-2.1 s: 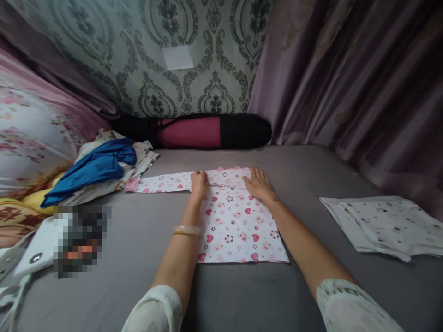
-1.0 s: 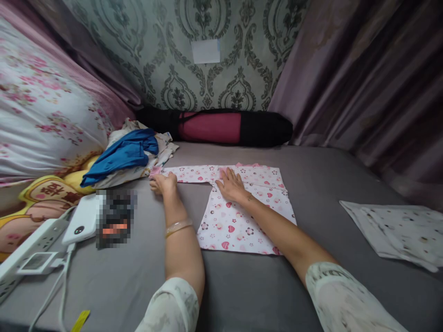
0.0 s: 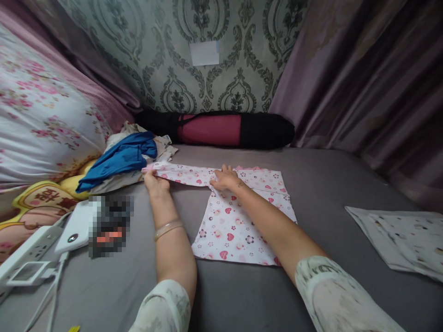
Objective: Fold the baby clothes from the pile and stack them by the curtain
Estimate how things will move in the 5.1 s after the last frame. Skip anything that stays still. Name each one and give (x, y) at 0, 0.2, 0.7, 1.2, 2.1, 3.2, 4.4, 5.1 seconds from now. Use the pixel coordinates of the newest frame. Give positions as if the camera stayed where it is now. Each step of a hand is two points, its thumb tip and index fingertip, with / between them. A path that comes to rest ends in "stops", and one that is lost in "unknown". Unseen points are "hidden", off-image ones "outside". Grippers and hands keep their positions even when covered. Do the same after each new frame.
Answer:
white baby shirt with pink heart print: (244, 214) (244, 214) (243, 215) (246, 214) (252, 215) stops
left hand: (158, 163)/(162, 157) (159, 159)/(162, 150) (204, 144)/(201, 143) (254, 174)/(255, 170) (227, 181)/(229, 171) (223, 177)/(225, 165) (233, 175)/(224, 168) (240, 176)/(233, 168)
right hand: (209, 182)/(215, 173) (208, 186)/(214, 171) (226, 175)/(227, 167) (279, 167)/(262, 173) (275, 175)/(274, 166) (268, 178)/(263, 169) (266, 181)/(270, 173) (263, 179)/(265, 172)

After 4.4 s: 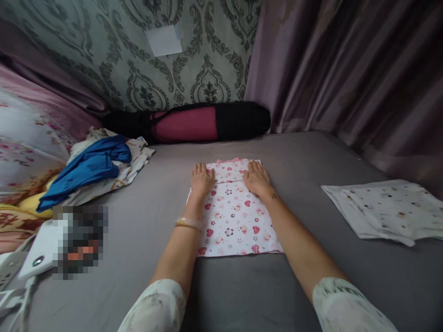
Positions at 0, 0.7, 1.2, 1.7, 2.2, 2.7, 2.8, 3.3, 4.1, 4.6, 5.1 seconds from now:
left hand: (212, 170)/(203, 164) (219, 170)/(213, 162) (222, 172)/(217, 164) (212, 167)/(210, 164) (179, 154)/(191, 155) (192, 154)/(201, 158) (197, 155)/(205, 160) (214, 167)/(212, 164) (214, 171)/(207, 166) (213, 208)/(213, 192) (180, 246)/(186, 227)
right hand: (246, 171)/(250, 162) (242, 169)/(246, 162) (233, 169)/(234, 161) (224, 170)/(227, 161) (208, 171)/(212, 162) (198, 174)/(199, 164) (208, 170)/(210, 160) (233, 167)/(239, 160) (245, 180)/(247, 167) (256, 234)/(248, 213) (280, 258)/(265, 243)

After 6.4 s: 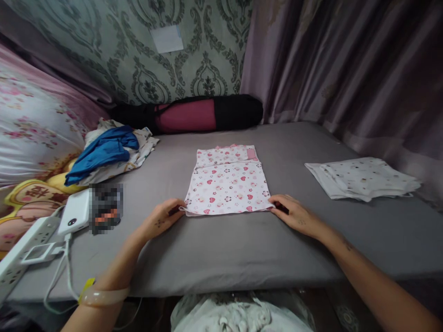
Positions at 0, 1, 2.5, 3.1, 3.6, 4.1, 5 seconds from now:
white baby shirt with pink heart print: (227, 180) (227, 179) (225, 157) (227, 159) (227, 157) stops
left hand: (184, 211)/(188, 207) (184, 204)/(185, 197) (193, 146)/(193, 149) (196, 148)/(196, 154) (198, 168)/(194, 173) (200, 169)/(197, 172) (222, 154)/(224, 147)
right hand: (273, 209)/(268, 203) (277, 198)/(267, 197) (254, 144)/(256, 147) (253, 146)/(256, 152) (261, 159)/(262, 167) (257, 166)/(256, 169) (223, 159)/(221, 150)

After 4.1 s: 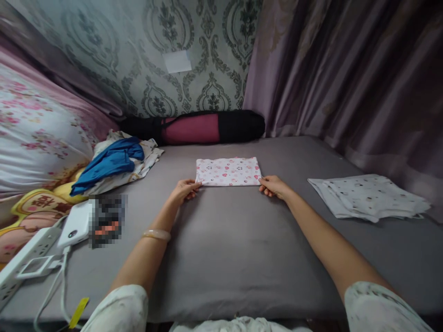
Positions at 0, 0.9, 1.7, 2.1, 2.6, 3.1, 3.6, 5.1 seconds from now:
left hand: (202, 182)/(198, 185) (224, 167)/(227, 160) (225, 166)/(221, 160) (224, 167)/(218, 161) (215, 165)/(207, 162) (215, 155)/(208, 149) (226, 169)/(221, 163) (223, 166)/(217, 160)
right hand: (259, 180)/(258, 184) (225, 172)/(223, 163) (231, 168)/(231, 160) (235, 166)/(235, 160) (252, 156)/(253, 151) (264, 139)/(268, 128) (231, 170)/(231, 162) (234, 167)/(237, 160)

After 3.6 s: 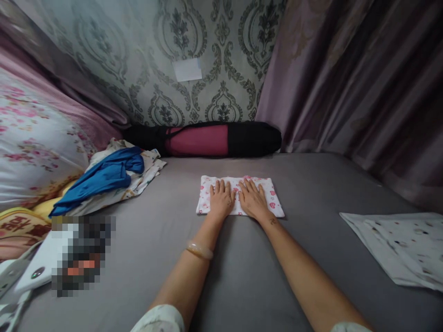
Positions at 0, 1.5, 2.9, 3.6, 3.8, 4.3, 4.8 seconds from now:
left hand: (234, 191)/(228, 182) (231, 187)/(224, 179) (217, 182)/(206, 175) (232, 187)/(229, 179) (232, 187)/(228, 178) (222, 184)/(214, 178) (220, 187)/(212, 180)
right hand: (240, 192)/(240, 182) (244, 189)/(247, 179) (274, 173)/(277, 165) (236, 188)/(237, 179) (238, 187)/(239, 178) (253, 186)/(256, 178) (252, 187)/(256, 179)

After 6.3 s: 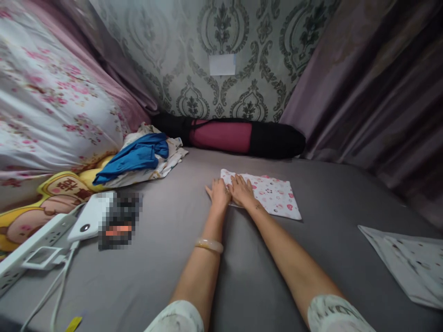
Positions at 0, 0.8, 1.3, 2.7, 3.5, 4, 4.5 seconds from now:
left hand: (226, 185)/(225, 181) (229, 182)/(230, 175) (241, 189)/(239, 182) (249, 196)/(242, 185) (242, 189)/(234, 180) (247, 189)/(239, 182) (243, 179)/(245, 178)
right hand: (229, 184)/(231, 176) (236, 180)/(238, 172) (263, 187)/(268, 179) (251, 188)/(251, 179) (274, 192)/(277, 183) (271, 189)/(272, 181) (270, 183)/(266, 177)

